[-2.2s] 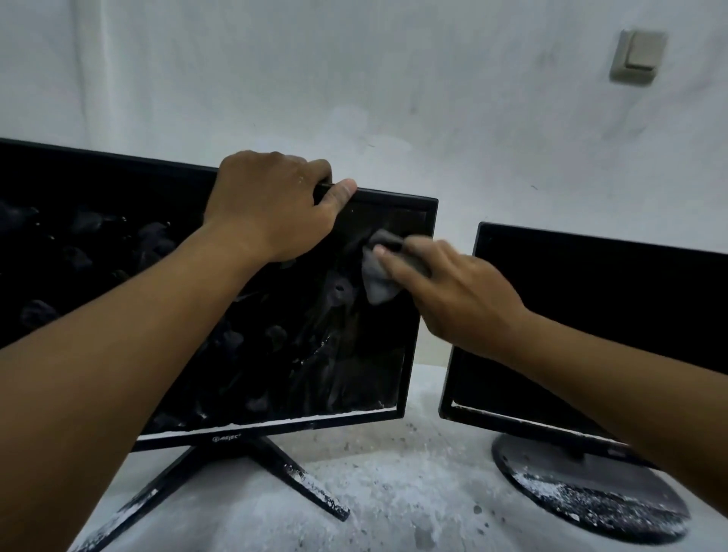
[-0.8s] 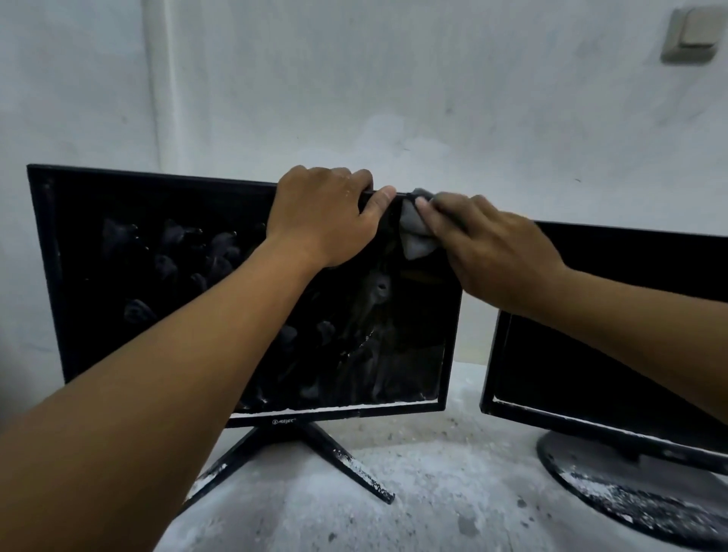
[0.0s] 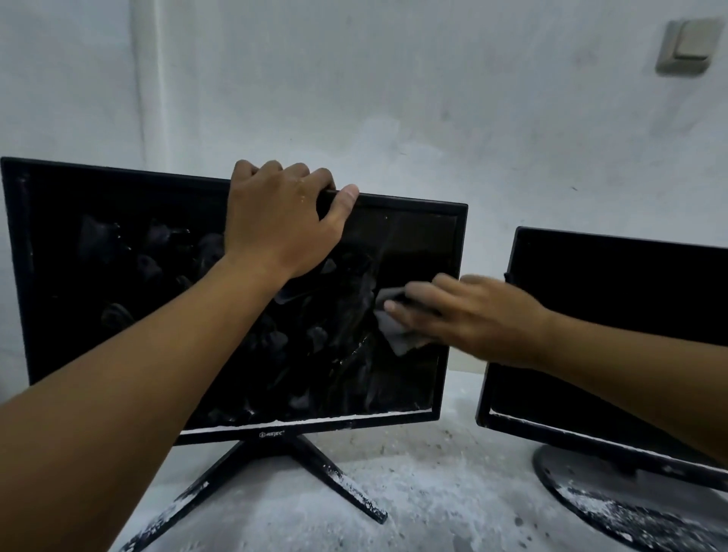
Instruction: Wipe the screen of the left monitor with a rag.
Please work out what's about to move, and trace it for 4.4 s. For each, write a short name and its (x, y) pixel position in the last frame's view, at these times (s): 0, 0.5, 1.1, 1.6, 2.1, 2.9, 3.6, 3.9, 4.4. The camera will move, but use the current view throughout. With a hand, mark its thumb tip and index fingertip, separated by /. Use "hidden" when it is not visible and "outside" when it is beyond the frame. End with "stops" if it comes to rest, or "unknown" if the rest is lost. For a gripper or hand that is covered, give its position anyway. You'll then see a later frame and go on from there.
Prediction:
gray cloth rag: (400, 319) (407, 239) (413, 220) (404, 249) (387, 288) (373, 380) (384, 326) (389, 295) (398, 237)
right hand: (426, 313)/(393, 295) (424, 250)/(414, 208) (428, 234)/(419, 192) (423, 266)/(412, 229) (409, 300)/(390, 267) (407, 378)/(368, 363) (408, 333)/(382, 308) (414, 301)/(388, 273) (419, 253)/(409, 214)

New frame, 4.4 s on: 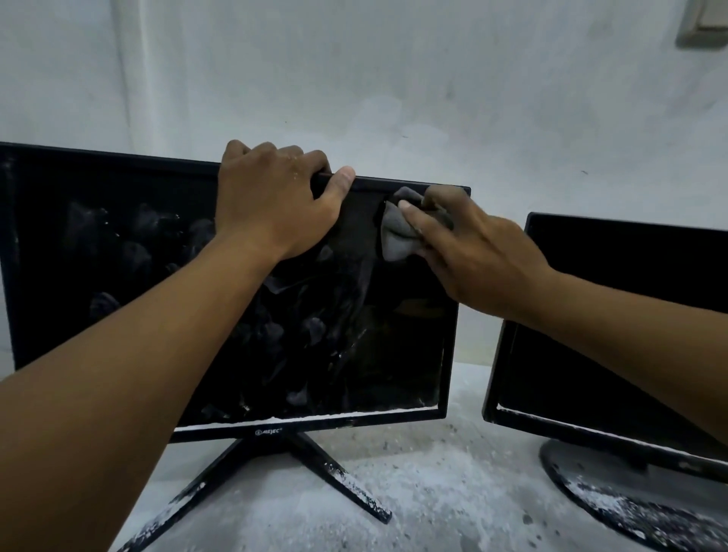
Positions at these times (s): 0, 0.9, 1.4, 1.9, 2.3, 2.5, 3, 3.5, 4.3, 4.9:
gray cloth rag: (402, 225) (399, 237) (385, 253) (376, 267) (379, 264) (380, 268) (394, 219) (386, 240) (369, 355) (374, 304)
right hand: (424, 242)/(413, 200) (425, 251)/(398, 217) (412, 263)/(387, 231) (407, 275)/(377, 244) (411, 268)/(377, 242) (414, 266)/(380, 244) (418, 231)/(399, 196) (411, 254)/(391, 215) (406, 348)/(361, 334) (405, 312)/(369, 280)

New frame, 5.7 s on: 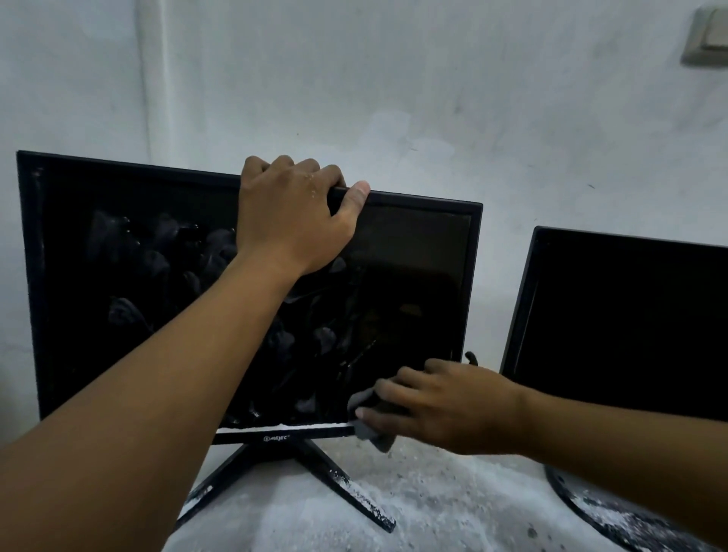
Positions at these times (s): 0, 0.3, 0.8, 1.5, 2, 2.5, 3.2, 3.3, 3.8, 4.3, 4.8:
gray cloth rag: (373, 417) (367, 361) (381, 242) (383, 256) (376, 219) (366, 232) (359, 270) (368, 224) (364, 235) (355, 266) (345, 270)
left hand: (361, 178)/(335, 194) (359, 178)/(333, 192) (355, 176)/(332, 194) (316, 172)/(276, 196) (312, 174)/(276, 198) (311, 173)/(274, 197) (313, 173)/(275, 195) stops
right hand: (412, 417)/(360, 403) (405, 367)/(361, 343) (400, 262)/(383, 221) (409, 265)/(385, 231) (401, 230)/(382, 192) (397, 246)/(368, 208) (392, 265)/(355, 245) (396, 232)/(368, 196) (390, 250)/(369, 211) (385, 276)/(356, 240) (378, 281)/(347, 245)

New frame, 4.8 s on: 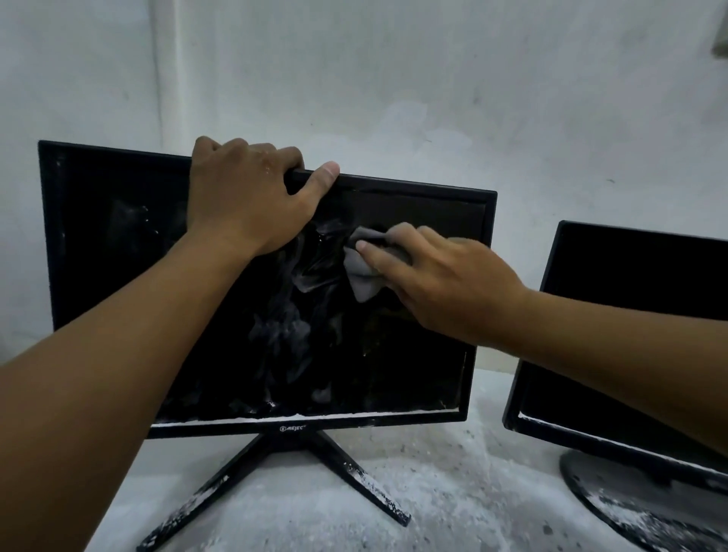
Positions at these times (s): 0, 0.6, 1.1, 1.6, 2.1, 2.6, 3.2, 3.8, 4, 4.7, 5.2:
gray cloth rag: (365, 263) (358, 316) (372, 351) (372, 241) (362, 245) (384, 203) (412, 198) (354, 286) (360, 245) (357, 294) (353, 269)
left hand: (335, 163)/(296, 180) (337, 163)/(297, 182) (340, 163)/(298, 180) (336, 162)/(296, 183) (301, 146)/(285, 190) (304, 149)/(287, 193) (301, 146)/(281, 192) (302, 147)/(286, 188) (301, 148)/(284, 190) (301, 157)/(288, 175) (277, 148)/(258, 186)
right hand: (398, 274)/(368, 238) (391, 321)/(356, 290) (409, 355)/(368, 328) (399, 258)/(377, 218) (396, 252)/(360, 219) (407, 211)/(394, 171) (432, 216)/(427, 168) (384, 291)/(346, 259) (393, 254)/(359, 220) (389, 297)/(351, 270) (380, 278)/(351, 245)

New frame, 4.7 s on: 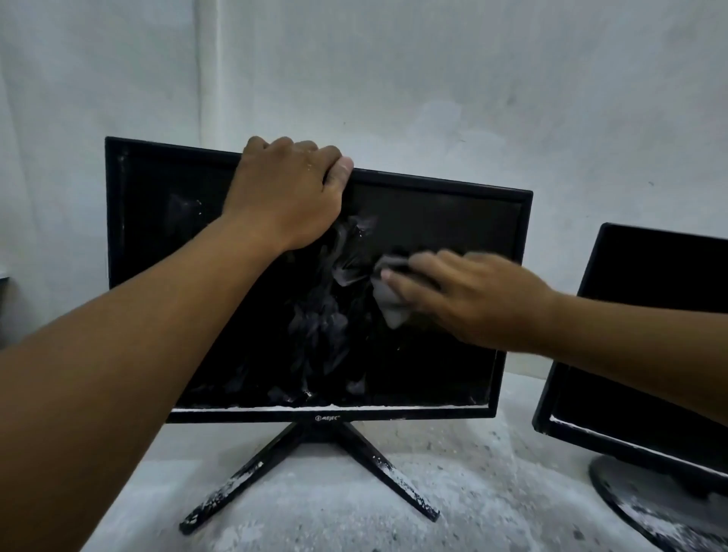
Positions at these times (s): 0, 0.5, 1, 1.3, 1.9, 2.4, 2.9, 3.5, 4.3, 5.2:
gray cloth rag: (395, 290) (391, 266) (380, 289) (385, 228) (376, 256) (378, 249) (373, 277) (365, 360) (378, 262) (363, 216)
left hand: (347, 155)/(330, 173) (325, 146)/(303, 182) (320, 144)/(299, 183) (318, 145)/(299, 182) (317, 146)/(298, 181) (319, 146)/(299, 181) (317, 144)/(297, 182) (319, 145)/(300, 178) stops
right hand: (426, 295)/(390, 267) (418, 276)/(391, 242) (404, 296)/(376, 265) (410, 242)/(386, 204) (397, 273)/(376, 238) (401, 265)/(379, 228) (398, 291)/(374, 255) (401, 368)/(358, 341) (404, 273)/(381, 239) (385, 228)/(365, 189)

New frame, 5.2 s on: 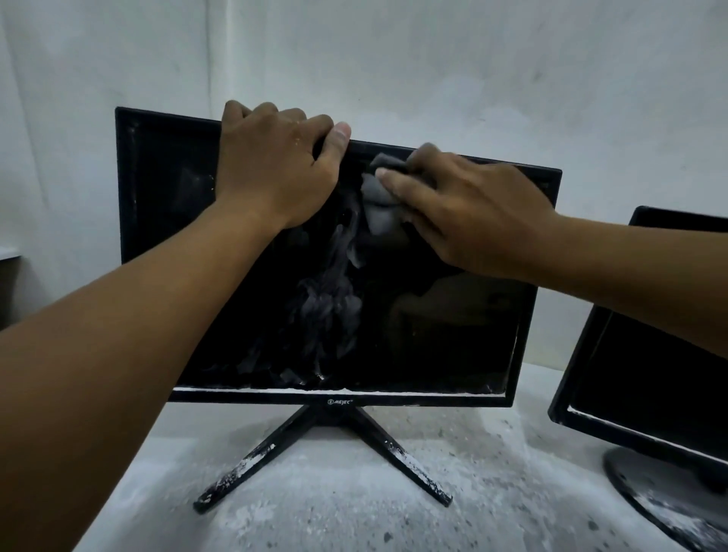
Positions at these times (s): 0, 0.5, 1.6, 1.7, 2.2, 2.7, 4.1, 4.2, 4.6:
gray cloth rag: (384, 195) (382, 191) (367, 280) (371, 339) (357, 354) (367, 374) (359, 353) (361, 355) (363, 283)
left hand: (337, 116)/(317, 151) (337, 116)/(316, 151) (339, 115)/(317, 124) (330, 115)/(311, 128) (318, 112)/(287, 149) (316, 115)/(291, 142) (314, 117)/(290, 140) stops
right hand: (407, 208)/(387, 165) (405, 204)/(390, 160) (401, 286)/(362, 258) (407, 329)/(363, 313) (394, 345)/(349, 331) (408, 365)/(361, 355) (394, 346)/(353, 328) (396, 345)/(355, 330) (390, 286)/(360, 258)

